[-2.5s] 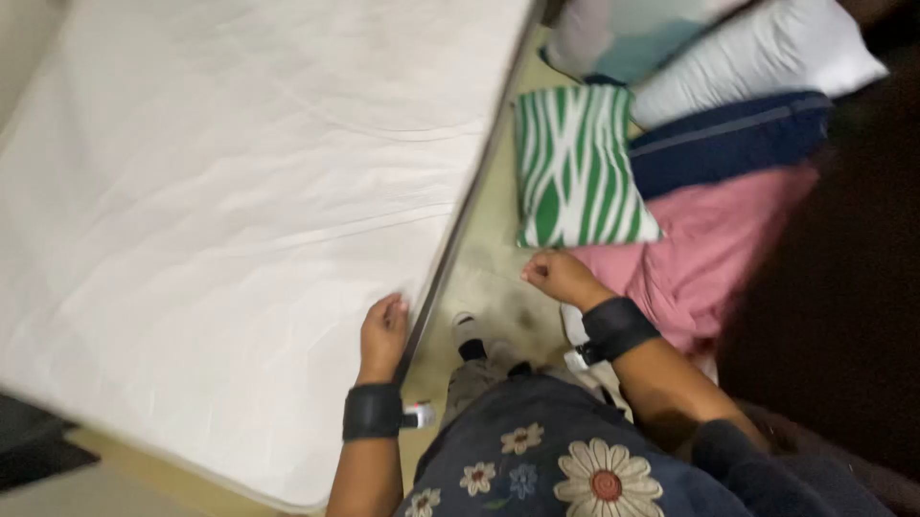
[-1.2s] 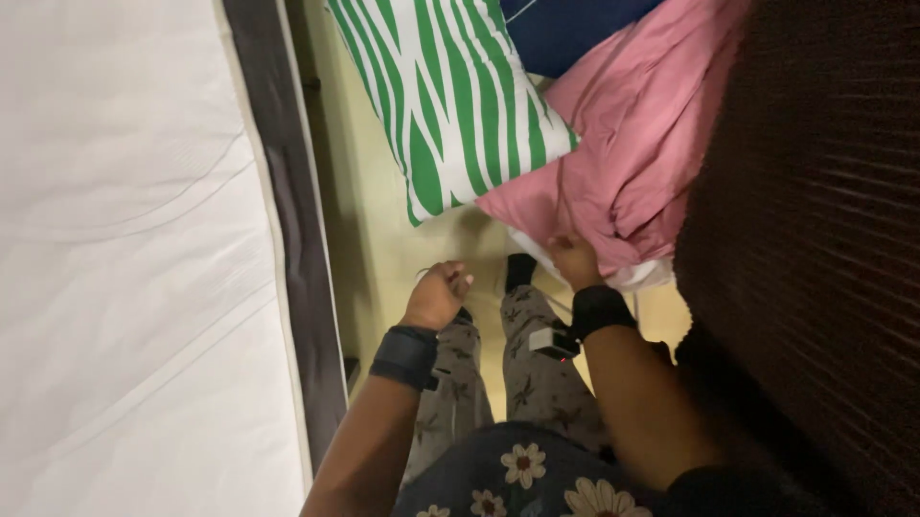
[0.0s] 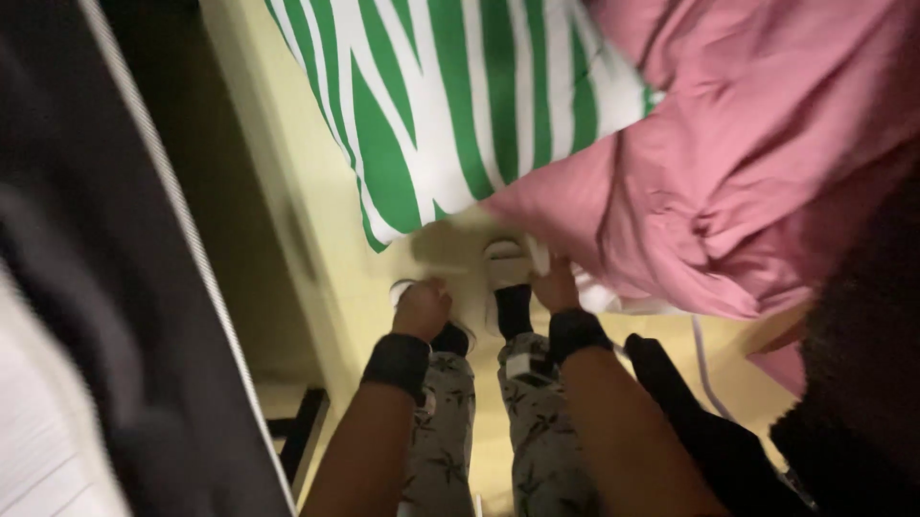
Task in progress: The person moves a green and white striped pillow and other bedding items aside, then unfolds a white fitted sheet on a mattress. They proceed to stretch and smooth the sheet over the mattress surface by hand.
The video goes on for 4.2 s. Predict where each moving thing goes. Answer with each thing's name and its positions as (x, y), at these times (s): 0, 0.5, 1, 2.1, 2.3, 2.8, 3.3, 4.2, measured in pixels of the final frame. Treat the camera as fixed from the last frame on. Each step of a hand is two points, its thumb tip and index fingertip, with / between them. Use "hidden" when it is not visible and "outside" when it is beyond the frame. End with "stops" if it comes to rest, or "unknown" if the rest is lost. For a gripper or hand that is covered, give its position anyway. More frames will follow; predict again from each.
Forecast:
white fitted sheet: (589, 294) outside hidden hidden hidden hidden hidden outside
left hand: (446, 295)/(443, 284) (523, 485)/(532, 373) outside unknown
right hand: (527, 270)/(551, 237) (499, 435)/(508, 411) outside unknown

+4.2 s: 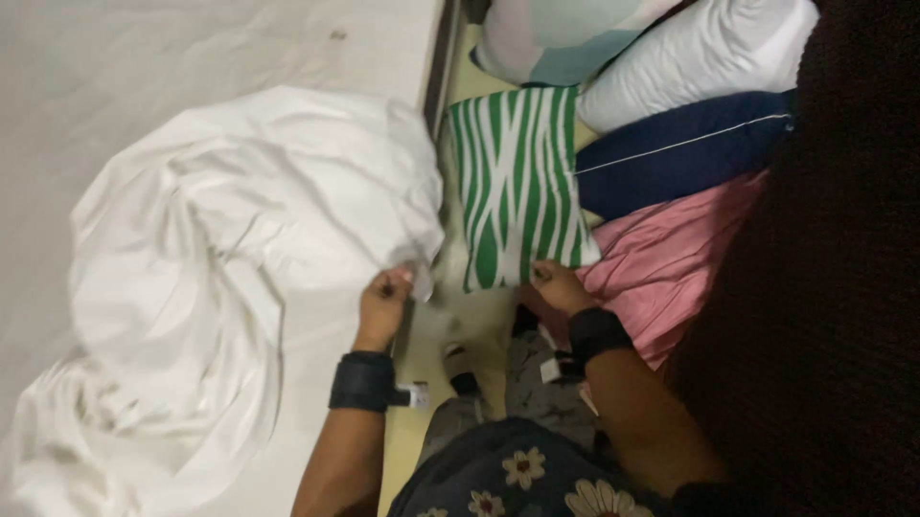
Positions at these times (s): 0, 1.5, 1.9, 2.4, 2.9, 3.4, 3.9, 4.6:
green and white striped pillow: (517, 187) (514, 165) (544, 116) (540, 54) outside (521, 13) outside (524, 31)
left hand: (402, 273)/(402, 269) (455, 280)/(453, 269) (452, 169)/(449, 174) (438, 62)/(434, 68) outside (448, 16)/(440, 12) outside outside
right hand: (532, 277)/(535, 261) (577, 287)/(581, 290) (603, 190)/(613, 197) (609, 111)/(612, 112) (575, 53)/(614, 31) (589, 53)/(600, 51) (610, 23)/(621, 22) (588, 82)/(632, 63)

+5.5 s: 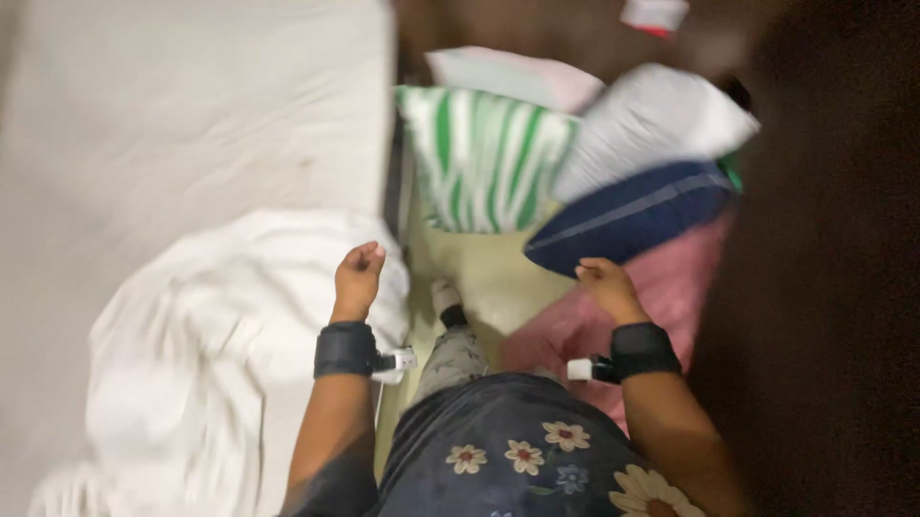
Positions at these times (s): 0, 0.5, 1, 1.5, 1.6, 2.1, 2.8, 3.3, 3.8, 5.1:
white fitted sheet: (223, 352) (223, 352) (223, 352) (217, 430) (220, 422) (201, 423) (133, 428) (106, 505) (107, 496) (41, 287)
left hand: (381, 251)/(376, 246) (264, 389)/(263, 386) (259, 450)/(248, 450) (274, 407)/(275, 403) (280, 410)/(278, 406) (282, 362)/(260, 353) (174, 365)/(168, 366) (88, 372)/(86, 371) (211, 354)/(134, 360) outside
right hand: (575, 270)/(579, 262) (505, 258)/(506, 250) (374, 321)/(382, 313) (329, 349)/(333, 341) (332, 353)/(335, 345) (301, 279)/(311, 278) (122, 231)/(90, 198) (203, 394)/(188, 384) (100, 330)/(90, 325) outside

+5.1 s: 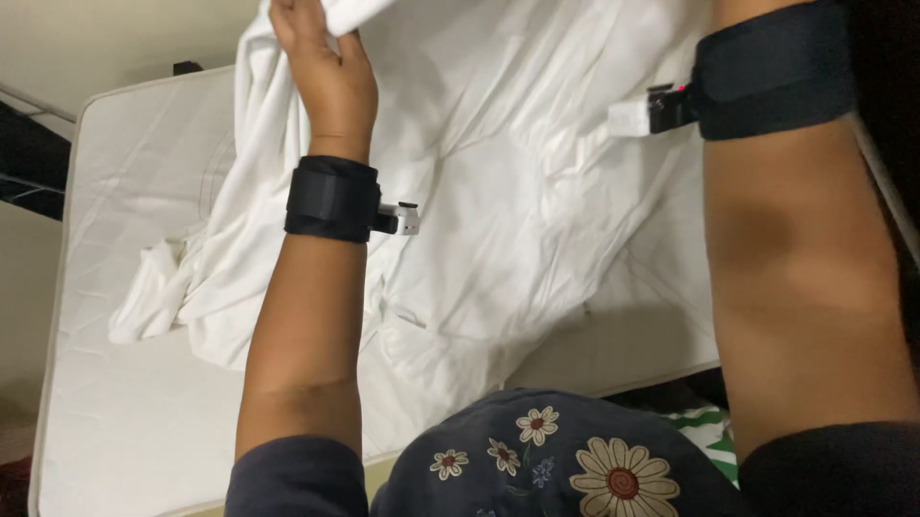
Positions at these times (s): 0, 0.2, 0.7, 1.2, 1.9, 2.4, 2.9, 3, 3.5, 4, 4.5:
white fitted sheet: (446, 201) (442, 215) (388, 262) (362, 276) (369, 277) (384, 251) (404, 202) (392, 211) (358, 260) (340, 268) (323, 275)
left hand: (344, 20)/outside (367, 78)/(353, 40) (421, 273)/(415, 269) (447, 303)/(425, 249) (412, 267)/(422, 240) (366, 251)/(365, 236) (352, 210)/(338, 197) (359, 230)/(355, 220) (454, 314)/(458, 298) (412, 264)/(401, 242) (440, 274)/(424, 237)
right hand: (612, 8)/outside (631, 35)/(640, 15) (588, 274)/(594, 267) (497, 284)/(499, 275) (540, 324)/(539, 300) (557, 168)/(556, 148) unknown

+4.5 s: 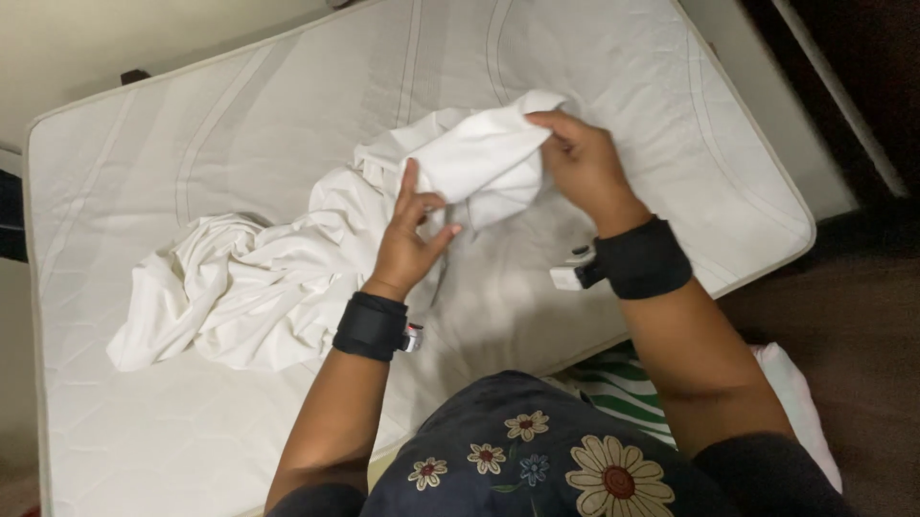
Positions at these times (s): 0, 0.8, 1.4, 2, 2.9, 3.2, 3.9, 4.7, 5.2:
white fitted sheet: (345, 244) (358, 247) (353, 241) (350, 246) (372, 257) (373, 253) (378, 252) (370, 262) (396, 244)
left hand: (459, 230)/(440, 193) (495, 195)/(490, 182) (469, 202)/(464, 192) (404, 167)/(365, 144) (489, 193)/(493, 197) (505, 179)/(512, 184) (492, 182)/(488, 200) (518, 200)/(505, 191) (562, 281)/(548, 259)
right hand: (542, 140)/(529, 118) (520, 266)/(510, 250) (484, 245)/(477, 220) (547, 164)/(552, 172) (532, 231)/(538, 181) (531, 230)/(527, 217) (570, 201)/(565, 177) (560, 230)/(546, 191) (608, 178)/(603, 120)

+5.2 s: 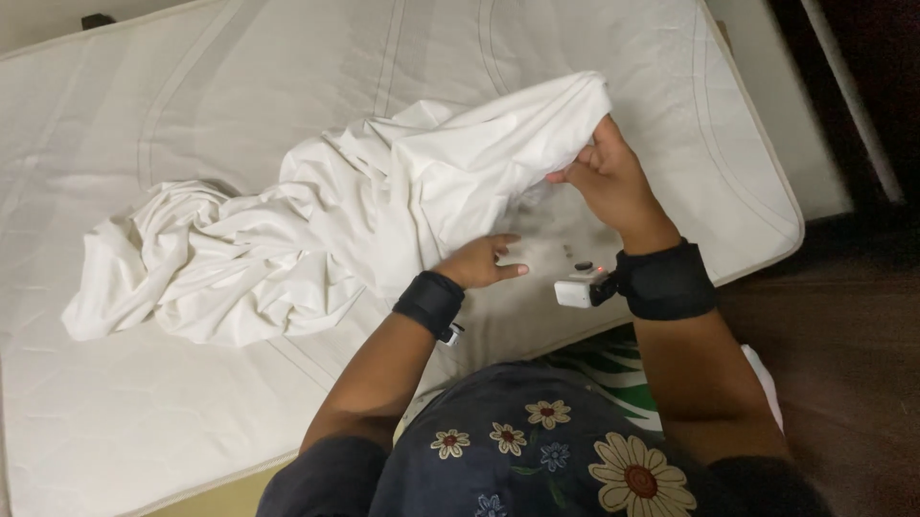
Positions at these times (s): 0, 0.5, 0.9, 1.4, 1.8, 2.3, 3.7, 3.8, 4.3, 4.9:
white fitted sheet: (338, 223) (360, 200) (424, 139) (356, 192) (357, 207) (354, 218) (335, 208) (332, 203) (356, 197) (320, 221)
left hand: (525, 269)/(515, 245) (454, 184)/(402, 168) (425, 107)/(329, 64) (451, 201)/(427, 172) (501, 220)/(492, 193) (507, 251)/(502, 234) (476, 169)/(481, 165) (463, 173)/(468, 168) (482, 228)/(481, 208) (486, 235)/(474, 231)
right hand: (570, 164)/(568, 100) (691, 122)/(704, 43) (790, 75)/outside (618, 124)/(623, 68) (595, 135)/(596, 81) (594, 223)/(601, 211) (504, 200)/(503, 196) (539, 175)/(534, 169) (638, 113)/(613, 93) (528, 204)/(519, 184)

